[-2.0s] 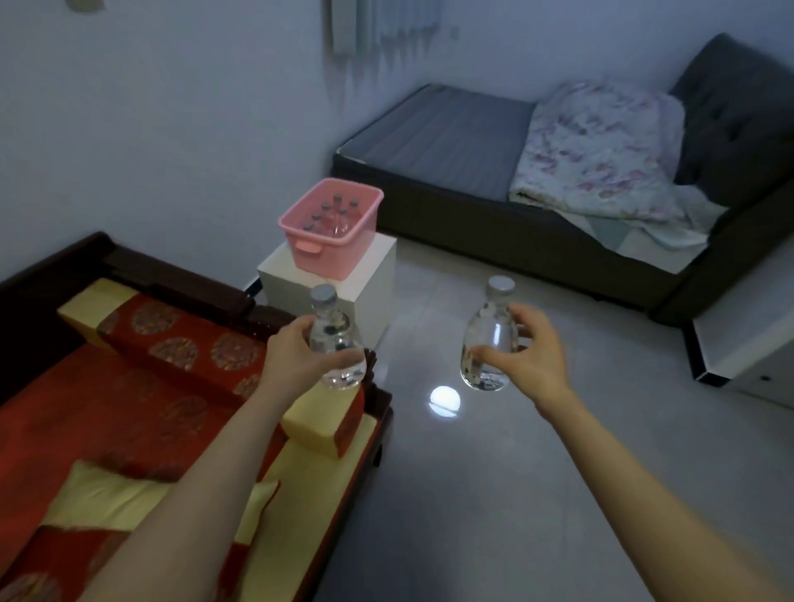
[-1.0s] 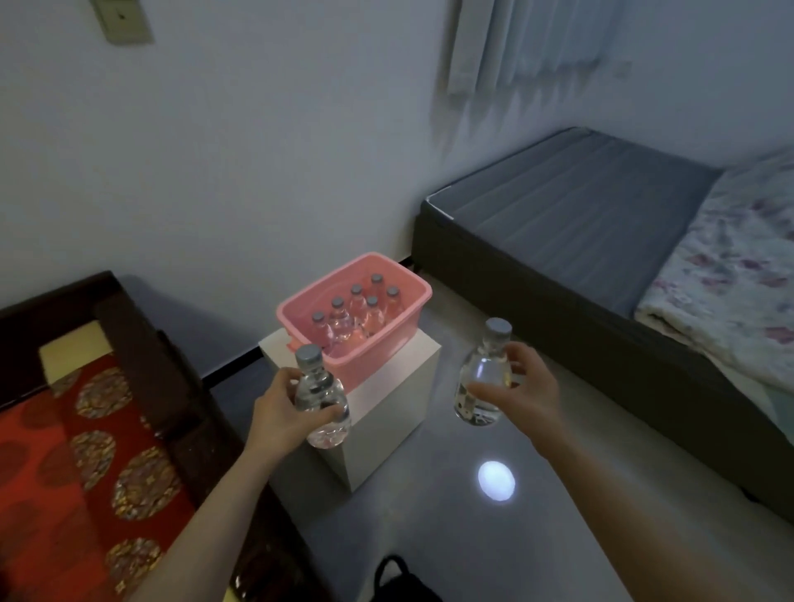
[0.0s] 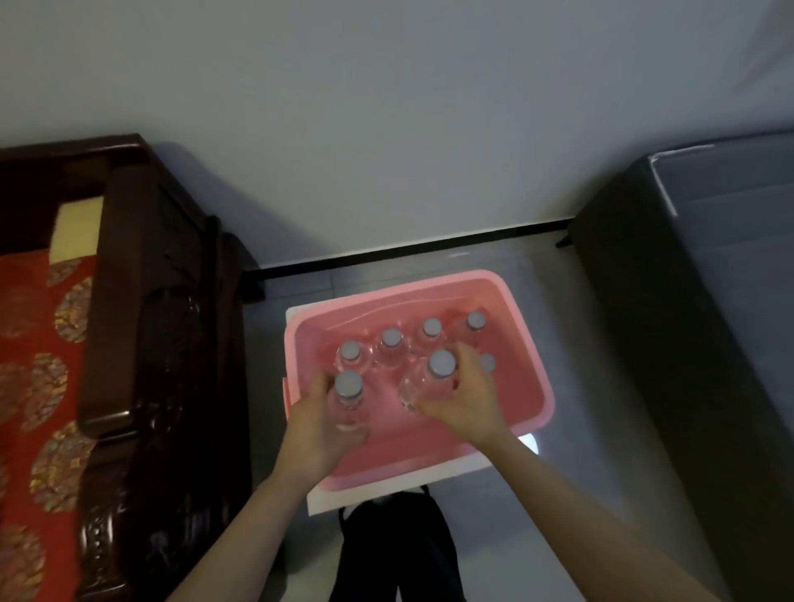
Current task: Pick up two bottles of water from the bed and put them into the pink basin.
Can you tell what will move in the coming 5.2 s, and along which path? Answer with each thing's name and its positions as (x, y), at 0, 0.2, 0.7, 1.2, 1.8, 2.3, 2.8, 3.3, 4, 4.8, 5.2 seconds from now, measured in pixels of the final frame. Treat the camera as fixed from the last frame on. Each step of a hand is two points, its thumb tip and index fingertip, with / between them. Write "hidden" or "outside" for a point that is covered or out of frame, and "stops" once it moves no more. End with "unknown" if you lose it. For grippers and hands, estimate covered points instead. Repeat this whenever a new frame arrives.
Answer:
clear water bottle with grey cap: (349, 403) (362, 389) (362, 394) (361, 397) (359, 394) (359, 394) hidden hidden hidden hidden hidden
clear water bottle with grey cap: (428, 379) (410, 373) (398, 383) (396, 381) (403, 384) (403, 384) hidden hidden hidden hidden hidden
left hand: (370, 423)/(341, 385) (374, 405)/(353, 376) (372, 405)/(356, 378) (370, 397)/(358, 368) (358, 392)/(354, 363) (171, 325)/(116, 268) unknown
right hand: (409, 404)/(433, 362) (402, 393)/(408, 363) (410, 390)/(395, 371) (400, 382)/(388, 366) (419, 374)/(410, 350) (342, 253)/(351, 214) unknown

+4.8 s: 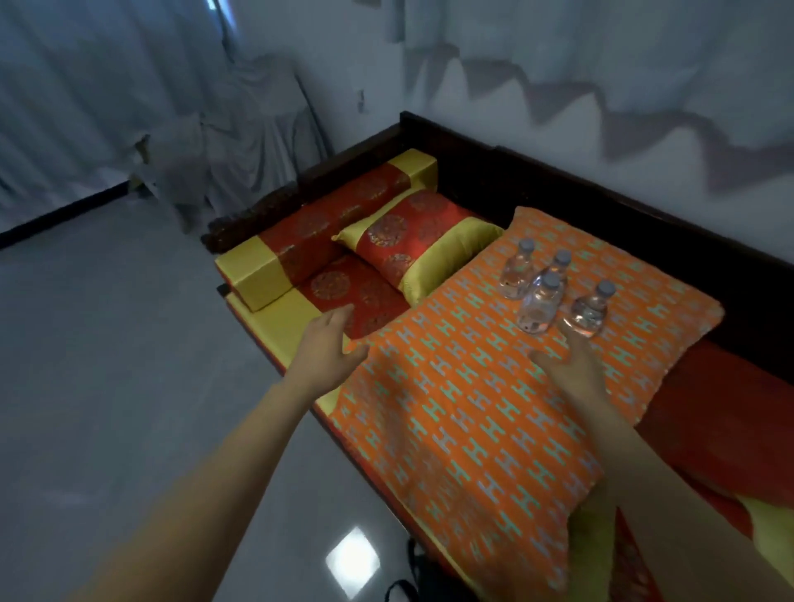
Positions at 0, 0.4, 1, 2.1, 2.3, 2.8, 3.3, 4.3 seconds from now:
clear water bottle with grey cap: (517, 269) (517, 269) (517, 268) (518, 220) (557, 246) outside outside hidden
clear water bottle with grey cap: (540, 304) (540, 304) (542, 309) (588, 285) (652, 344) outside hidden hidden
left hand: (369, 342)/(348, 302) (445, 287)/(442, 253) (517, 274)/(524, 242) (524, 225)/(526, 202) (553, 262)/(563, 228) outside unknown
right hand: (526, 355)/(555, 327) (537, 312)/(574, 299) (517, 308)/(537, 305) (560, 284)/(603, 270) (609, 339)/(675, 331) outside unknown

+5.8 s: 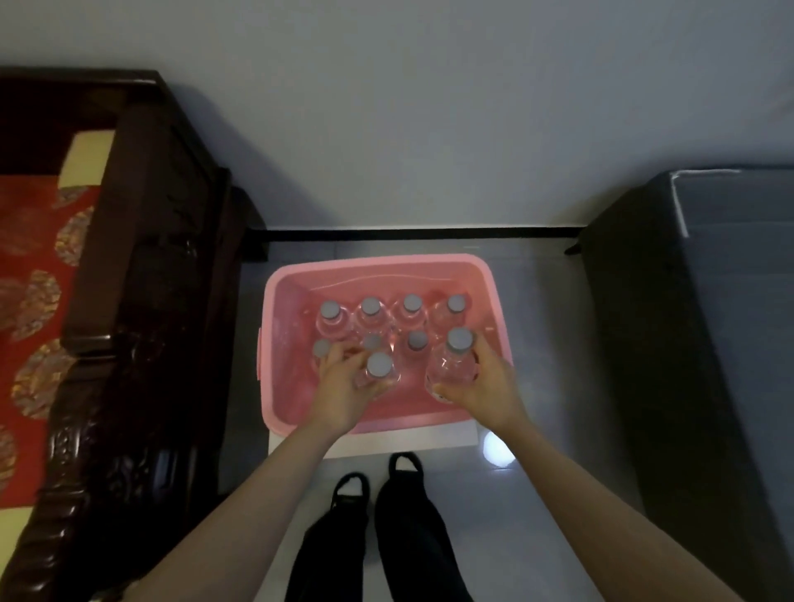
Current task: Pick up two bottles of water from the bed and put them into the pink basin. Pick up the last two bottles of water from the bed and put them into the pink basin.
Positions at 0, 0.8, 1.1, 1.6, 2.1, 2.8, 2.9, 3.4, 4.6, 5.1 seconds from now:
clear water bottle with grey cap: (376, 374) (400, 380) (401, 381) (402, 388) (402, 388) hidden hidden hidden hidden hidden
clear water bottle with grey cap: (452, 365) (435, 379) (438, 380) (443, 385) (443, 385) hidden hidden hidden hidden hidden
left hand: (393, 382)/(381, 354) (395, 391)/(400, 380) (399, 394)/(405, 378) (405, 347)/(406, 331) outside unknown
right hand: (433, 391)/(452, 337) (436, 385)/(440, 373) (447, 388)/(444, 377) (451, 338)/(454, 334) (181, 254)/(200, 204) outside outside outside outside outside

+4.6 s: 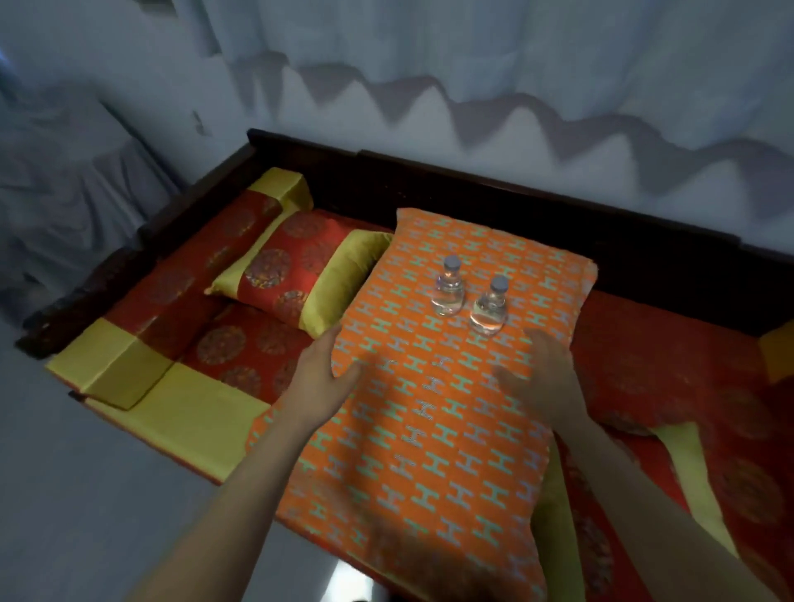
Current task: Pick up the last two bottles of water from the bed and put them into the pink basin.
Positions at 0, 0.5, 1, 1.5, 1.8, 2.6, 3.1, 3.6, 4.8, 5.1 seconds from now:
clear water bottle with grey cap: (448, 287) (448, 287) (455, 291) (443, 285) (509, 313) outside outside hidden outside outside
clear water bottle with grey cap: (490, 307) (490, 307) (495, 313) (529, 340) (623, 401) hidden hidden hidden outside outside
left hand: (363, 363)/(340, 325) (424, 309)/(416, 274) (455, 307)/(466, 273) (452, 293)/(455, 271) (512, 335)/(523, 305) outside outside unknown
right hand: (496, 378)/(526, 338) (468, 320)/(510, 296) (469, 311)/(496, 299) (505, 335)/(537, 325) (593, 394)/(635, 386) unknown

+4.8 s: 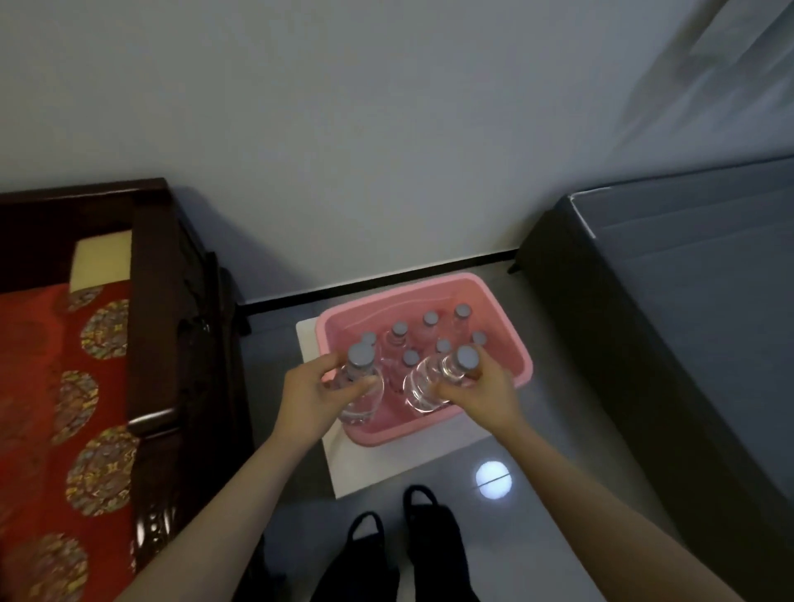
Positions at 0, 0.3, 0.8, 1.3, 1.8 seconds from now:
clear water bottle with grey cap: (359, 385) (360, 376) (371, 371) (391, 386) (382, 396)
clear water bottle with grey cap: (438, 379) (410, 384) (402, 392) stops
left hand: (376, 383)/(367, 360) (378, 377)/(370, 356) (387, 374)/(376, 355) (379, 386)/(384, 383) (366, 388)/(370, 395)
right hand: (428, 393)/(444, 359) (403, 404)/(411, 379) (413, 396)/(418, 394) (420, 400)/(421, 403) (434, 363)/(430, 364)

